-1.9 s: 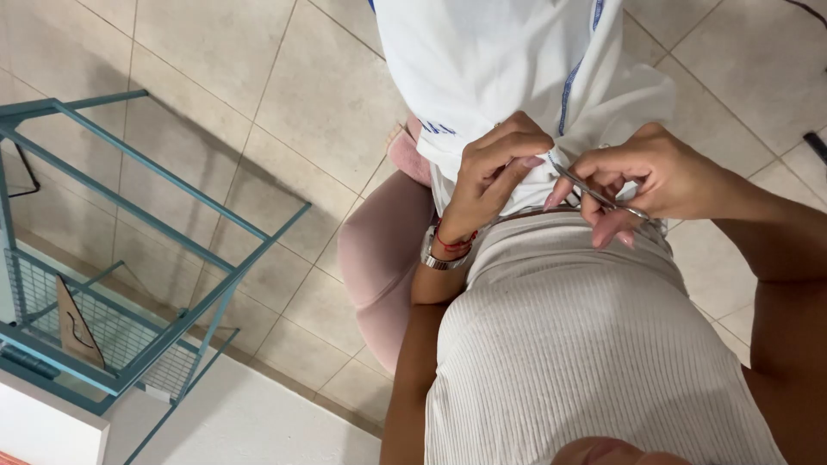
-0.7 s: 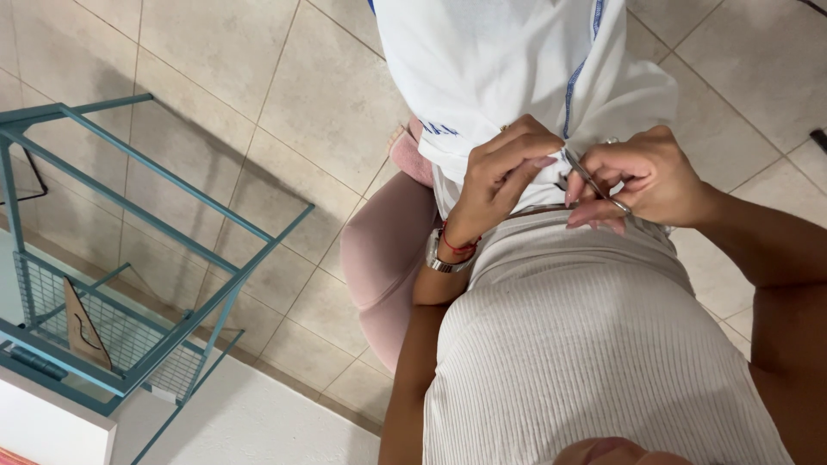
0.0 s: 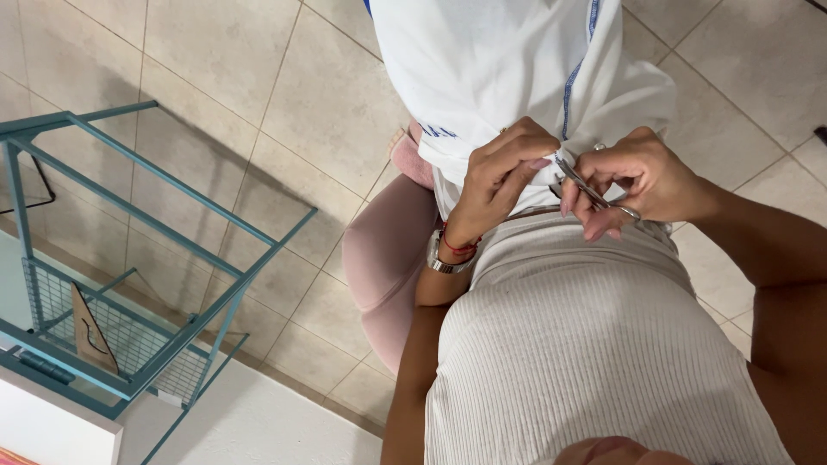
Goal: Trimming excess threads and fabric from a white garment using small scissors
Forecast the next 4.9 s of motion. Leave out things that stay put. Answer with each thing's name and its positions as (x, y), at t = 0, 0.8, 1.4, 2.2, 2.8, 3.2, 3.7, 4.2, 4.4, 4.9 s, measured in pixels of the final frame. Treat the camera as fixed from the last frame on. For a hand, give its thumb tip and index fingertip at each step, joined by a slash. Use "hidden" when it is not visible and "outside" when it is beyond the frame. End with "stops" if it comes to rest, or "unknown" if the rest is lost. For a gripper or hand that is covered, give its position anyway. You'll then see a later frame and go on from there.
small metal scissors: (591, 191) (593, 192) (591, 194) (624, 166) (651, 127) (649, 123) (667, 113) (594, 205) stops
white garment with blue trim: (517, 84) (517, 86) (517, 86) (523, 91) (516, 100) (511, 103) (509, 101) (511, 97) stops
left hand: (541, 154)/(558, 150) (544, 155)/(560, 151) (540, 164)/(560, 154) (555, 181)/(553, 178) (552, 171)/(559, 167) (560, 192)/(565, 178) (527, 164)/(538, 159) stops
right hand: (582, 246)/(574, 211) (582, 246)/(571, 212) (574, 243)/(575, 217) (569, 186)/(589, 174) (594, 175)/(610, 144) (571, 170)/(599, 129) (617, 161)/(628, 59) (587, 260)/(544, 215) (591, 262)/(541, 213) (592, 254)/(538, 211)

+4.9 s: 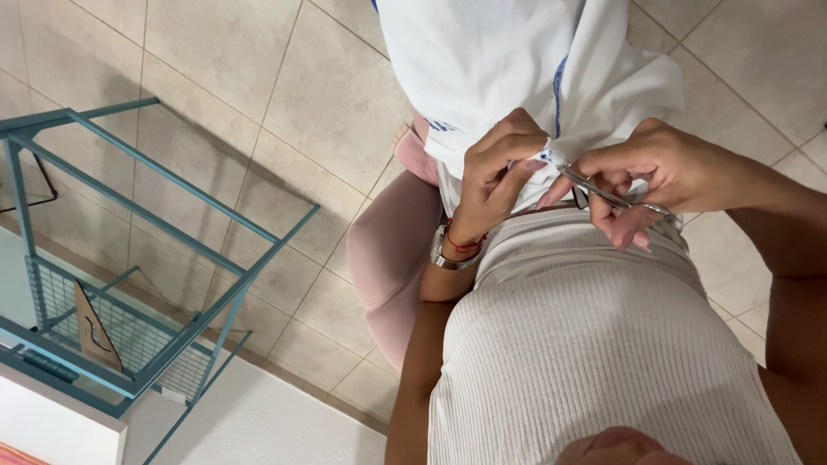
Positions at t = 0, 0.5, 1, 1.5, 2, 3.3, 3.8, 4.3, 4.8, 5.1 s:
small metal scissors: (606, 195) (599, 197) (601, 196) (602, 196) (603, 197) (607, 201) (607, 200) (594, 194) (597, 145) (644, 125)
left hand: (537, 156)/(552, 152) (540, 159)/(557, 156) (540, 158)/(557, 155) (546, 163)/(561, 160) (545, 162)/(561, 157) (538, 160)/(556, 155) (540, 160)/(556, 155) (544, 162)/(560, 155) (535, 177)/(541, 161) (541, 161)/(550, 150)
right hand: (604, 250)/(547, 205) (591, 253)/(553, 203) (596, 253)/(564, 207) (596, 255)/(558, 213) (603, 255)/(559, 214) (606, 260)/(564, 221) (604, 259)/(564, 222) (579, 240)/(562, 214) (566, 193)/(565, 153) (582, 156)/(591, 138)

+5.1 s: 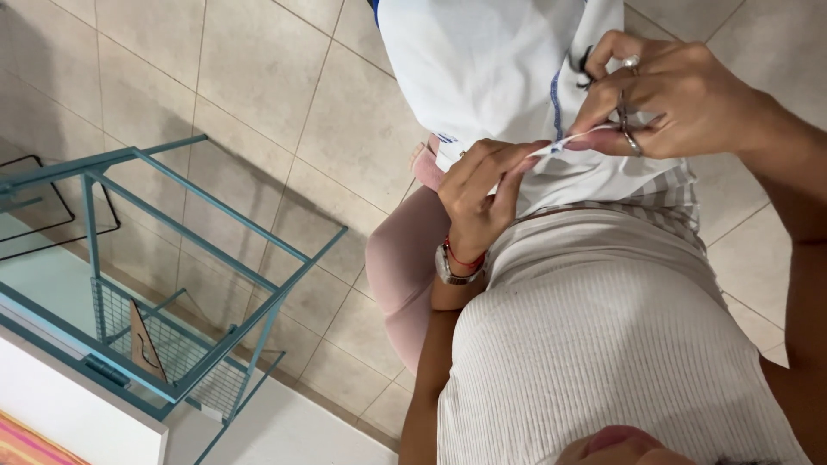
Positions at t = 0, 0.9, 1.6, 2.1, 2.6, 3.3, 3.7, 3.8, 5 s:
small metal scissors: (624, 116) (672, 161) (640, 151) (612, 190) (621, 132) (673, 161) (820, 347) (696, 246) (497, 167)
white garment with blue trim: (517, 90) (518, 101) (506, 109) (516, 101) (497, 103) (506, 164) (519, 246) (520, 225) (500, 127)
left hand: (529, 153)/(535, 142) (451, 165)/(464, 158) (538, 189)/(530, 172) (486, 144)/(480, 127) (481, 150)/(460, 137) (522, 204)/(534, 183) (573, 343)/(597, 332) (561, 324)/(580, 287) (509, 234)/(511, 225)
right hand: (570, 149)/(576, 131) (622, 145)/(624, 149) (594, 121)/(610, 141) (584, 212)/(555, 199) (544, 126)/(581, 103) (592, 143)/(623, 121) (710, 336)/(739, 302) (607, 266)/(615, 215) (480, 199)/(463, 182)

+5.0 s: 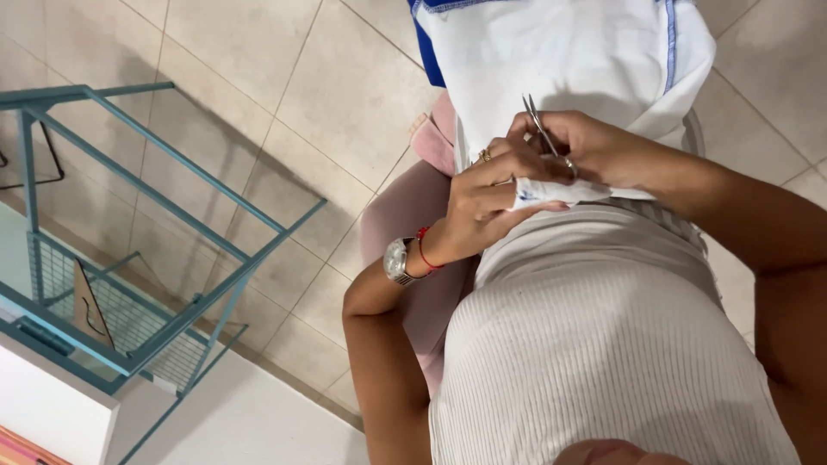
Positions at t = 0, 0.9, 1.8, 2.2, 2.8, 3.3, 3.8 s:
small metal scissors: (544, 133) (608, 207) (610, 207) (606, 205) (609, 203) (617, 209) (618, 207)
white garment with blue trim: (562, 84) (579, 95) (578, 97) (576, 97) (577, 99) (583, 102) (585, 99)
left hand: (561, 208)/(564, 198) (550, 193)/(554, 191) (553, 194)/(560, 184) (553, 197)/(557, 184) (559, 206)/(568, 184) (566, 204)/(560, 192) (574, 204)/(528, 206)
right hand: (523, 168)/(498, 148) (618, 243)/(598, 192) (620, 246)/(599, 182) (614, 244)/(595, 180) (614, 239)/(598, 189) (623, 244)/(615, 193) (629, 240)/(613, 191)

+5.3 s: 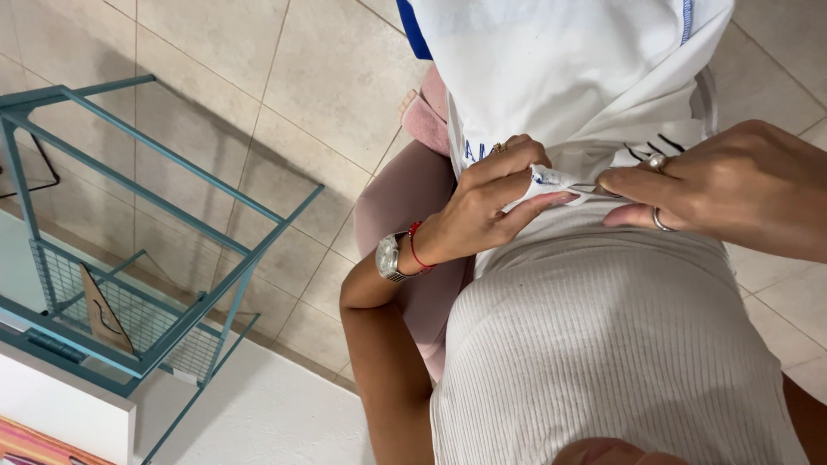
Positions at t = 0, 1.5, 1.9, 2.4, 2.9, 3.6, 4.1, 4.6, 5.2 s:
small metal scissors: (612, 194) (622, 141) (623, 154) (579, 118) (610, 202) (608, 193) (606, 194) (603, 193) (609, 200)
white garment with blue trim: (571, 84) (554, 76) (559, 79) (567, 70) (575, 81) (575, 83) stops
left hand: (566, 202)/(525, 199) (544, 186)/(546, 179) (550, 193)/(552, 181) (546, 198)/(552, 192) (547, 190)/(555, 175) (552, 193)/(556, 178) (552, 194)/(556, 177) (549, 193)/(556, 178) (544, 190)/(539, 191)
right hand: (625, 220)/(616, 181) (576, 159)/(573, 136) (582, 179)/(567, 138) (547, 167)/(529, 136) (616, 256)/(588, 181) (604, 231)/(592, 176) (605, 231)/(588, 177) (603, 231)/(584, 174) (615, 245)/(576, 194)

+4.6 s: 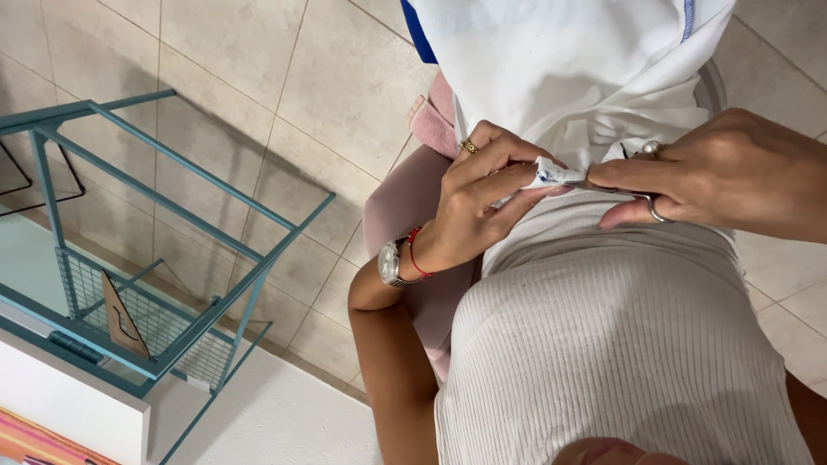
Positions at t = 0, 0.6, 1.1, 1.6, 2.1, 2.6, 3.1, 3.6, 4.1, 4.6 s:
small metal scissors: (611, 190) (617, 197) (624, 197) (617, 191) (693, 112) (623, 134) (611, 129) (601, 152) (620, 103) (682, 123)
white garment with blue trim: (575, 80) (574, 82) (576, 79) (575, 79) (569, 78) (576, 73) (588, 61) (594, 81) (637, 71) (608, 67)
left hand: (555, 189)/(562, 173) (550, 185)/(545, 187) (560, 198)/(545, 194) (560, 193)/(544, 188) (543, 162)/(551, 179) (556, 191)/(559, 176) (535, 172)/(549, 165) (535, 186)/(535, 171) (566, 202)/(559, 189) (552, 176)/(553, 160)
right hand: (613, 229)/(591, 171) (625, 242)/(584, 191) (644, 261)/(585, 206) (628, 244)/(588, 200) (634, 172)/(607, 103) (580, 189)/(588, 165) (563, 165)/(574, 136) (554, 188)/(558, 166) (573, 160)/(583, 123) (623, 173)/(632, 90)

